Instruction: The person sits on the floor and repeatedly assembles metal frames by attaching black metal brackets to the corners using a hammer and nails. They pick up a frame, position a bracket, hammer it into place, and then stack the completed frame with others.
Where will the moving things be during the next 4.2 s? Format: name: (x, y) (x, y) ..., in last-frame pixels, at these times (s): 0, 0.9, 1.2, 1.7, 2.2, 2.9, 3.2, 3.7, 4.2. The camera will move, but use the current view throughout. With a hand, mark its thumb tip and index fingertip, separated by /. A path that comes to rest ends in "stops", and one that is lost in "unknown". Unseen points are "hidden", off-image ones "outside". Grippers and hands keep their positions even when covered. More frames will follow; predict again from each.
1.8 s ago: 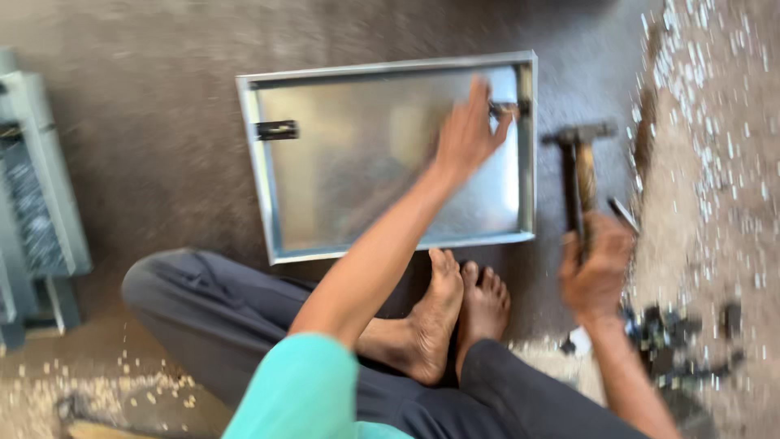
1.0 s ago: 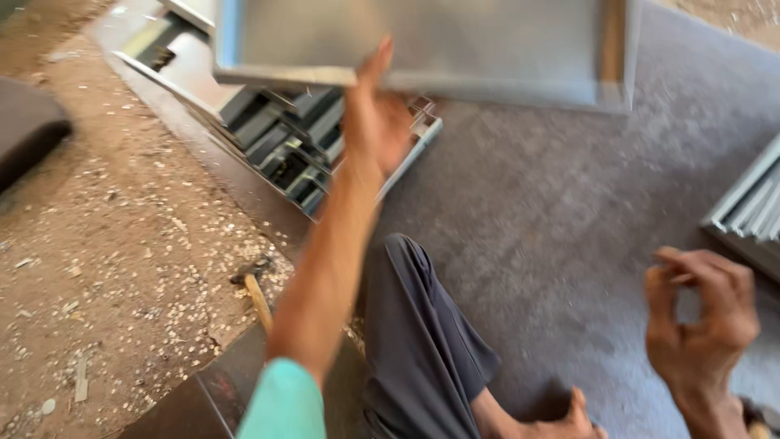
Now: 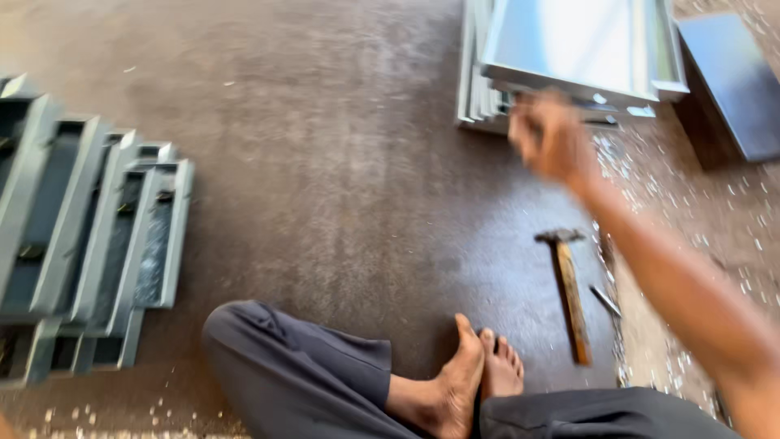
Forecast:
shiny metal tray frame: (573, 37) (526, 231) (506, 218) stops
black latch bracket: hidden hidden hidden outside (548, 291) (498, 279) (517, 279) (529, 280) (539, 278)
left hand: (248, 50)/(219, 2) (407, 225)/(386, 205) (508, 320)/(504, 293) (570, 326)/(566, 321) (557, 302)/(553, 278) (491, 281)/(500, 263) (509, 279)/(518, 270) (521, 285)/(523, 270) (533, 281)/(533, 269)
right hand: (518, 122)/(519, 114) (565, 327)/(564, 312) (675, 410)/(700, 406) outside (660, 386)/(665, 383) (609, 333)/(608, 327) (564, 284)/(563, 275) (543, 292)/(547, 296) (617, 324)/(641, 322)

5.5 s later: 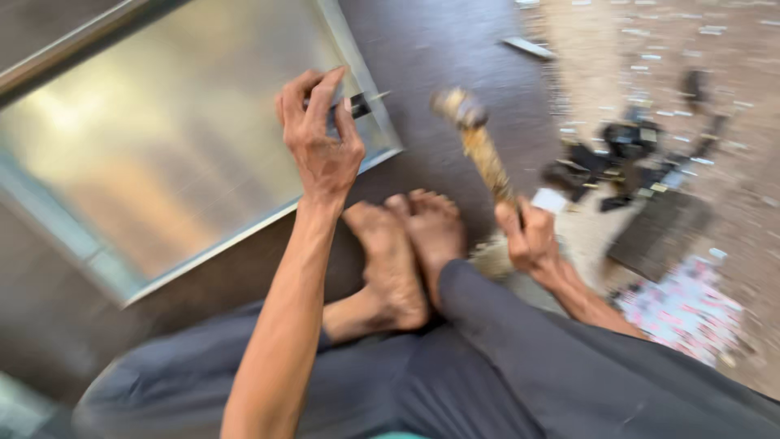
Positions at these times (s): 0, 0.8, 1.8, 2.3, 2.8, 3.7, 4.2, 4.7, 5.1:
shiny metal tray frame: (183, 137) (183, 137) (183, 137) (183, 137) (183, 137) (183, 137) (183, 137) (183, 137) (200, 136)
wooden-handled hammer: (486, 161) (493, 169) (646, 187) (591, 177) (481, 192) (523, 193) (539, 216) (555, 189) (555, 189)
black latch bracket: (355, 106) (358, 92) (360, 100) (360, 100) (360, 100) (360, 100) (361, 85) (363, 81) (365, 75)
thin steel punch: (528, 48) (345, 58) (447, 141) (564, 171) stops
thick steel punch: hidden hidden hidden (416, 72) (361, 59) (387, 63) (530, 239) stops
left hand: (354, 108)/(356, 74) (350, 71)/(352, 61) (494, 151)/(509, 149) (434, 80)/(434, 65) (353, 74)/(349, 44) (361, 72)/(365, 51) (353, 89)/(344, 90) (391, 155)/(346, 85) (348, 167)/(327, 166)
right hand: (501, 205)/(506, 216) (515, 209)/(524, 236) (626, 239)/(614, 257) (583, 230)/(576, 251) (515, 233)/(528, 257) (445, 202)/(451, 199) (558, 213)/(564, 209) (505, 86)/(511, 77) (457, 129)/(455, 121)

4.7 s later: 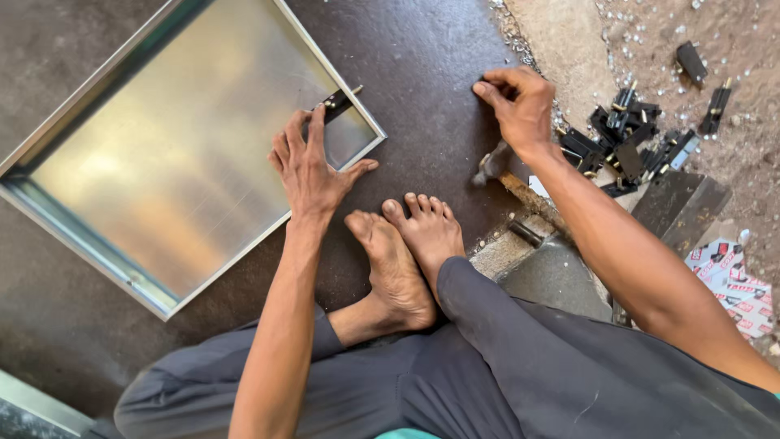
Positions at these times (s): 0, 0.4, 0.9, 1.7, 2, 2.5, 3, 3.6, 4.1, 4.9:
shiny metal tray frame: (189, 152) (190, 167) (122, 179) (203, 158) (206, 162) (206, 158) (200, 156) (211, 151) (216, 151) (218, 139)
wooden-handled hammer: (529, 198) (529, 198) (529, 198) (418, 145) (376, 131) (386, 117) (418, 107) (386, 124) (389, 123) (413, 124)
black latch bracket: (335, 104) (330, 100) (307, 100) (240, 102) stops
left hand: (374, 168)/(320, 110) (329, 187)/(309, 188) (299, 131)/(265, 120) (346, 158)/(333, 154) (347, 157)/(334, 152) (348, 154)/(335, 149) (307, 53)/(285, 65) (326, 55)/(300, 47) (319, 60)/(299, 42) (311, 53)/(296, 30)
right hand: (476, 86)/(482, 77) (429, 136)/(427, 129) (366, 86)/(354, 73) (486, 191)/(495, 184) (438, 168)/(458, 181) (441, 167)/(461, 185) (445, 174)/(459, 185) (442, 163)/(458, 182) (441, 162)/(458, 182) (468, 168)/(479, 182)

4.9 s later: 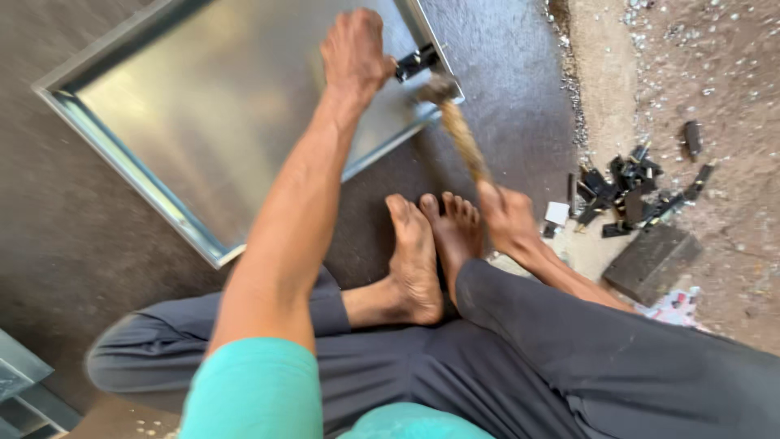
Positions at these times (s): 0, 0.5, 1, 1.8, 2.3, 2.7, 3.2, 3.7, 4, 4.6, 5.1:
shiny metal tray frame: (250, 110) (259, 96) (355, 51) (228, 135) stops
wooden-handled hammer: (462, 140) (513, 195) (515, 199) (518, 205) (518, 205) (518, 205) (518, 205) (518, 205) (518, 205) (451, 104) (573, 112)
black latch bracket: (416, 62) (389, 72) (290, 87) (105, 114) stops
black latch bracket: hidden hidden hidden (366, 201) (318, 111) (348, 68) (359, 56) (370, 54) (378, 55) (385, 61) (372, 64)
left hand: (379, 58)/(375, 34) (400, 102)/(361, 68) (108, 206)/(62, 177) (382, 213)/(377, 192) (312, 126)/(306, 90) (329, 81)/(331, 50) (348, 70)/(341, 50) (356, 67)/(348, 52) (366, 67)/(357, 51) (364, 75)/(353, 72) (362, 82)/(359, 57)
right hand: (502, 188)/(501, 205) (532, 229)/(544, 218) (467, 146)/(486, 110) (588, 193)/(592, 173) (530, 68)/(536, 58) (514, 53)/(515, 54) (402, 45)/(393, 35) (381, 69)/(396, 68) (467, 162)/(491, 134) (468, 152)/(472, 170) (573, 159)/(562, 185)

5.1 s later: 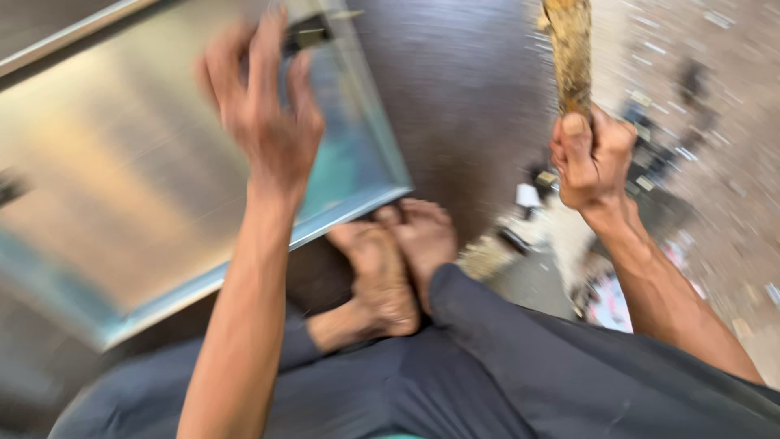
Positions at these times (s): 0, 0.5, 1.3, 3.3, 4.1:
wooden-handled hammer: (570, 55) (666, 76) (615, 64) (507, 132) (415, 45)
thick steel punch: (512, 239) (512, 239) (512, 239) (310, 13) outside
left hand: (298, 70)/(283, 42) (549, 171)/(554, 167) (314, 13)/(314, 23) (319, 37)/(320, 15) outside
right hand: (573, 122)/(563, 148) (654, 136)/(624, 162) (603, 145)/(584, 174) (528, 185)/(534, 208) (464, 112)/(475, 137)

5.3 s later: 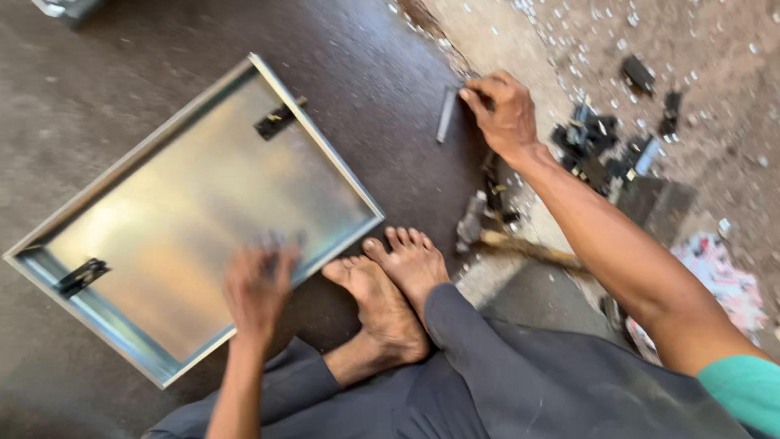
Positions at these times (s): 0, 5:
wooden-handled hammer: (522, 246) (439, 169)
right hand: (472, 92)/(475, 86) (475, 199)/(487, 209)

